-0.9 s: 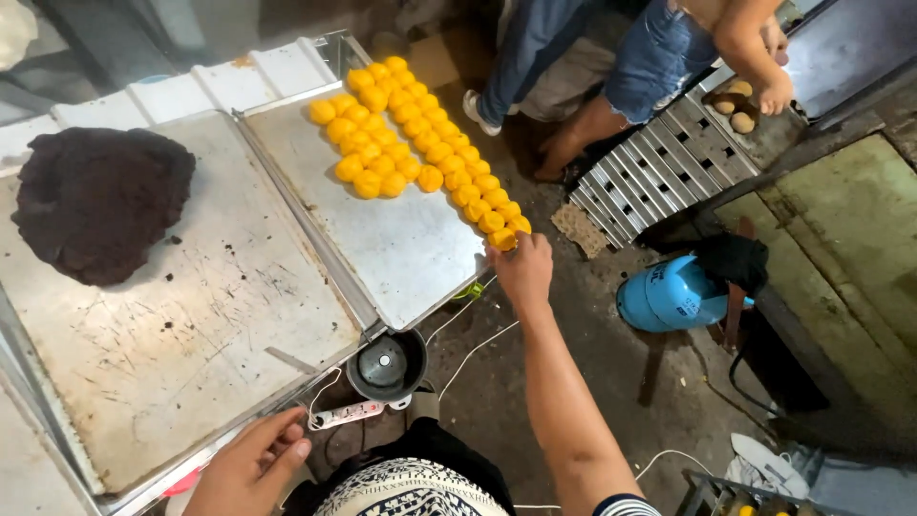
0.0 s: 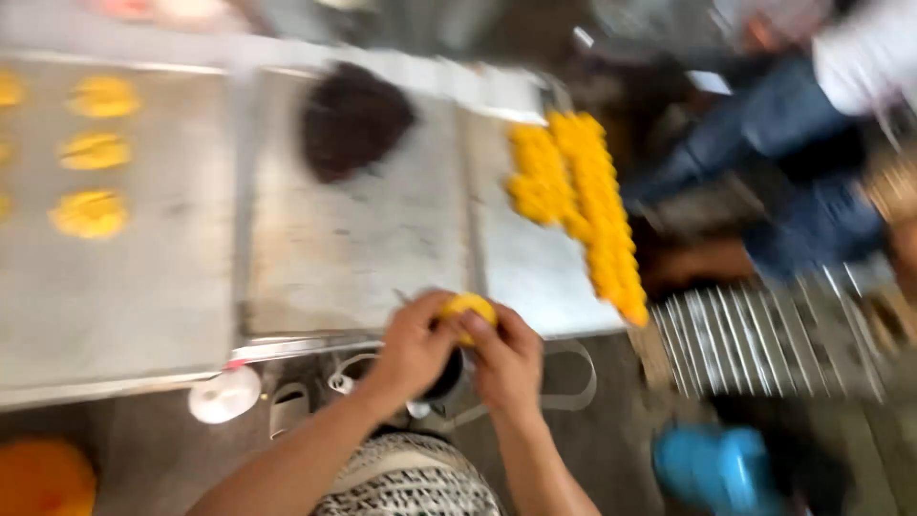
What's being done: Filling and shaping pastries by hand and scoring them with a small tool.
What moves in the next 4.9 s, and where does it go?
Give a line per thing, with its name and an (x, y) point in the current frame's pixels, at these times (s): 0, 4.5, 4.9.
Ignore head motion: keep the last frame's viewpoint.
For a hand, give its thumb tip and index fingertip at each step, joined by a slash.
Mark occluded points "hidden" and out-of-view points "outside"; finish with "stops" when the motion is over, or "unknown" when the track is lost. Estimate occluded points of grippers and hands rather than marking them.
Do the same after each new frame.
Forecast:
yellow dough ball: (467, 312) (338, 323) (353, 284)
piece of dark brown filling: hidden (416, 157) (437, 215)
left hand: (468, 318)/(464, 306) (334, 334)/(341, 320) (346, 283)/(349, 272)
right hand: (465, 321)/(474, 303) (414, 134)/(415, 134) (452, 220)/(451, 195)

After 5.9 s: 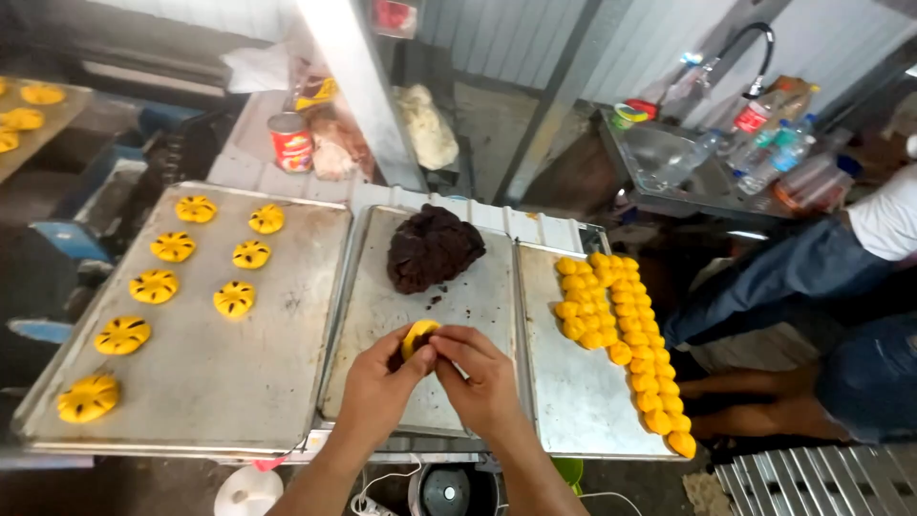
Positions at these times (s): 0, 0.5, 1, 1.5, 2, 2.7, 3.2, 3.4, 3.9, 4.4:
yellow dough ball: (418, 338) (413, 390) (389, 476) (412, 452) (414, 443) (426, 418) (428, 418) (437, 422) (422, 396) (435, 386)
piece of dark brown filling: (427, 340) (472, 368) (394, 331) (537, 265) hidden hidden hidden hidden hidden hidden
left hand: (428, 357)/(426, 329) (401, 389)/(414, 376) (380, 469)/(395, 458) (400, 442)/(415, 432) (411, 449)/(416, 425) (411, 449)/(420, 399) (396, 471)/(407, 422) (406, 458)/(417, 430) (411, 413)/(417, 398) (415, 400)/(418, 395)
right hand: (434, 361)/(431, 342) (475, 388)/(476, 359) (402, 344)/(390, 322) (539, 283)/(550, 261) (462, 378)/(460, 359) (446, 427)/(441, 399) (450, 416)/(447, 386) (553, 308)/(536, 293) (437, 399)/(438, 390) (444, 387)/(441, 376)

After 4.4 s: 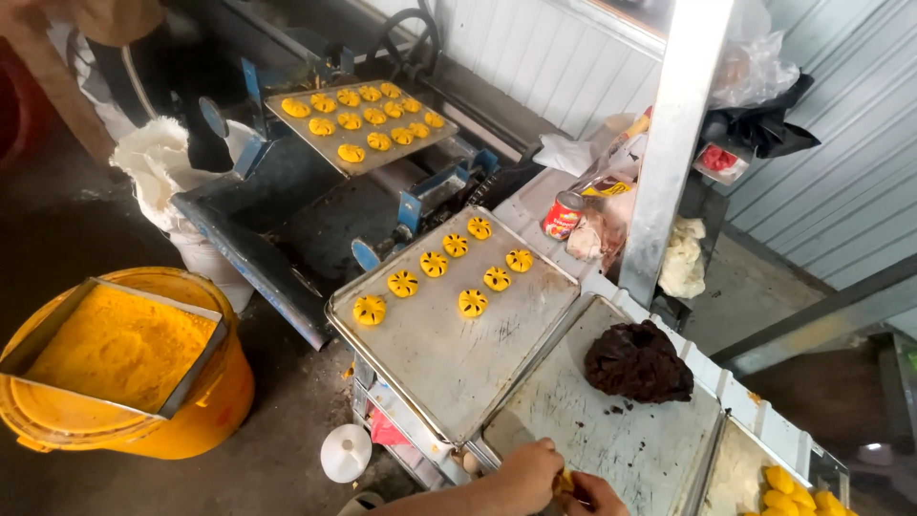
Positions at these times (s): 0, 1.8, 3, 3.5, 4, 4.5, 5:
yellow dough ball: (565, 483) (562, 474) (548, 464) (544, 471) (569, 426) (582, 446) (580, 456)
small metal scoring blade: outside outside outside outside outside (616, 476) (642, 468)
left hand: (548, 481)/(551, 479) (561, 470)/(559, 455) (544, 484)/(554, 456) (546, 482)/(548, 465) (573, 431)/(570, 405) (586, 451)/(580, 423) (585, 458)/(582, 437)
right hand: (567, 491)/(569, 478) outside outside outside outside (610, 491)/(617, 486) (624, 485)/(632, 478)

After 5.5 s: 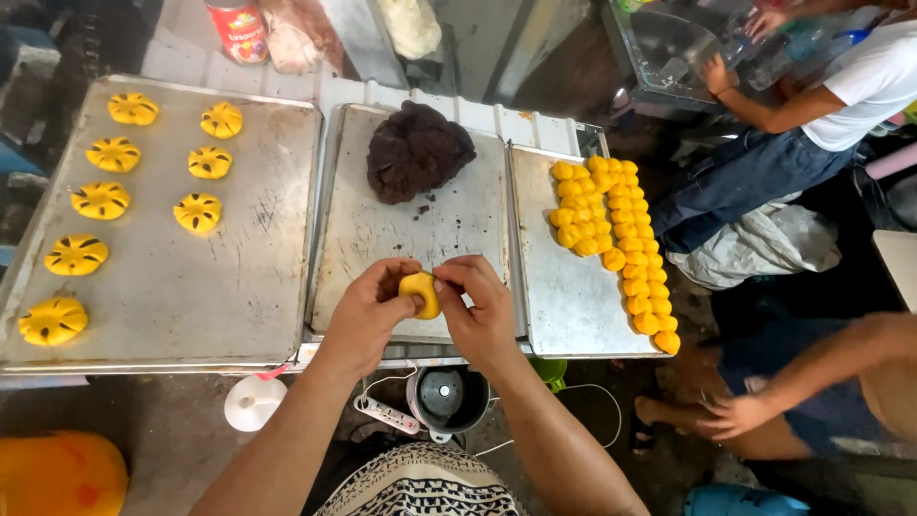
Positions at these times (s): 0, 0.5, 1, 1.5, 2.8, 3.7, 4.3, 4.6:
yellow dough ball: (420, 294) (421, 297) (418, 299) (436, 303) (456, 310) (437, 309) (183, 269) (192, 267)
small metal scoring blade: (437, 282) (441, 297) (456, 303) (443, 293) (457, 301) (485, 312) (503, 332) (493, 337)
left hand: (425, 303)/(415, 266) (428, 298)/(414, 273) (422, 305)/(418, 284) (437, 315)/(433, 288) (464, 326)/(458, 290) (444, 323)/(431, 281) (184, 277)/(186, 257) (193, 273)/(197, 244)
right hand: (438, 279)/(433, 273) (448, 300)/(444, 298) (469, 306)/(464, 305) (464, 295)/(456, 293) (482, 300)/(476, 297) (502, 315)/(501, 311) (510, 348)/(512, 339) (501, 351)/(502, 342)

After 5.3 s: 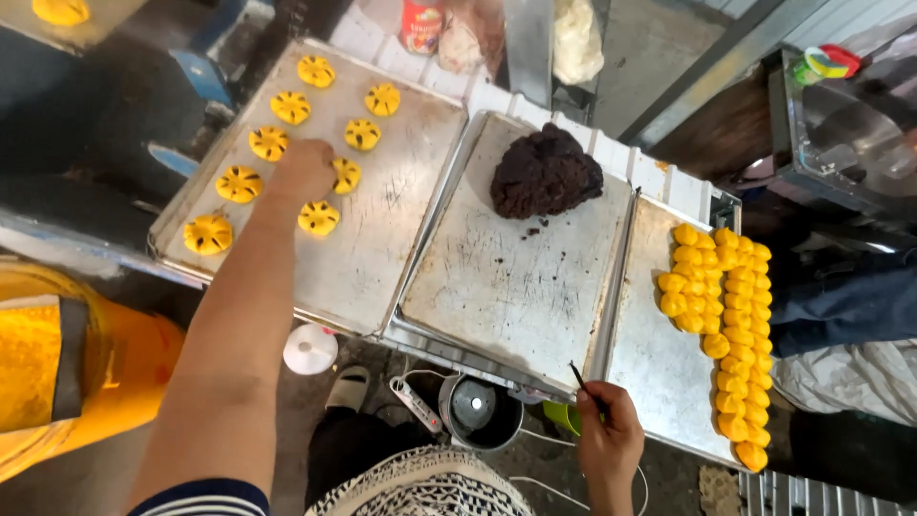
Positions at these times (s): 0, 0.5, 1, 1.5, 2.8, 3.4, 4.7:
yellow dough ball: (751, 456) (751, 456) (751, 456) (764, 466) (545, 333) (524, 331) (474, 282)
small metal scoring blade: (582, 381) (548, 351) (540, 352) stops
left hand: (327, 170)/(331, 155) (532, 331)/(544, 294) (538, 355)/(547, 330) (550, 373)/(555, 347) (542, 332)/(546, 328) (525, 324)/(526, 319) (479, 306)/(476, 287)
right hand: (584, 402)/(587, 393) (553, 383)/(557, 367) (699, 427)/(695, 415) (764, 469)/(777, 468) (600, 387)/(605, 356) (583, 360)/(585, 342) (524, 211)/(551, 184)

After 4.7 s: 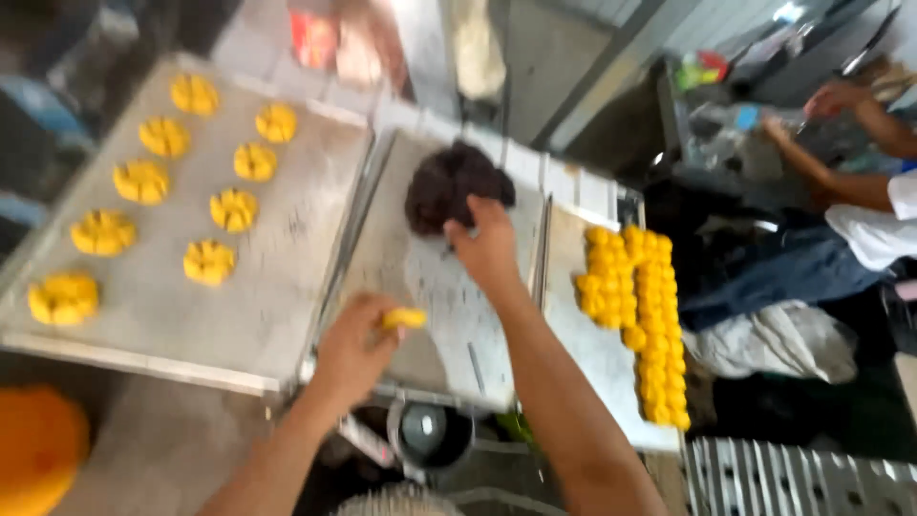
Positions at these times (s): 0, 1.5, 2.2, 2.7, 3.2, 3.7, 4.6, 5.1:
yellow dough ball: (403, 317) (403, 323) (458, 270) (421, 309) (432, 312) (412, 310) (278, 362) (323, 511)
piece of dark brown filling: hidden (476, 223) (467, 276) (417, 315) (428, 311) (405, 310) (273, 358) (313, 502)
left hand: (410, 341)/(405, 322) (397, 318)/(397, 309) (447, 260)/(453, 255) (416, 315)/(410, 303) (428, 313)/(424, 293) (409, 313)/(403, 293) (287, 362)/(281, 342) (321, 494)/(301, 477)
right hand: (448, 237)/(471, 208) (471, 225)/(477, 215) (466, 284)/(482, 270) (503, 291)/(505, 277) (445, 307)/(442, 281) (471, 274)/(481, 262) (493, 273)/(494, 264) (533, 319)/(535, 309)

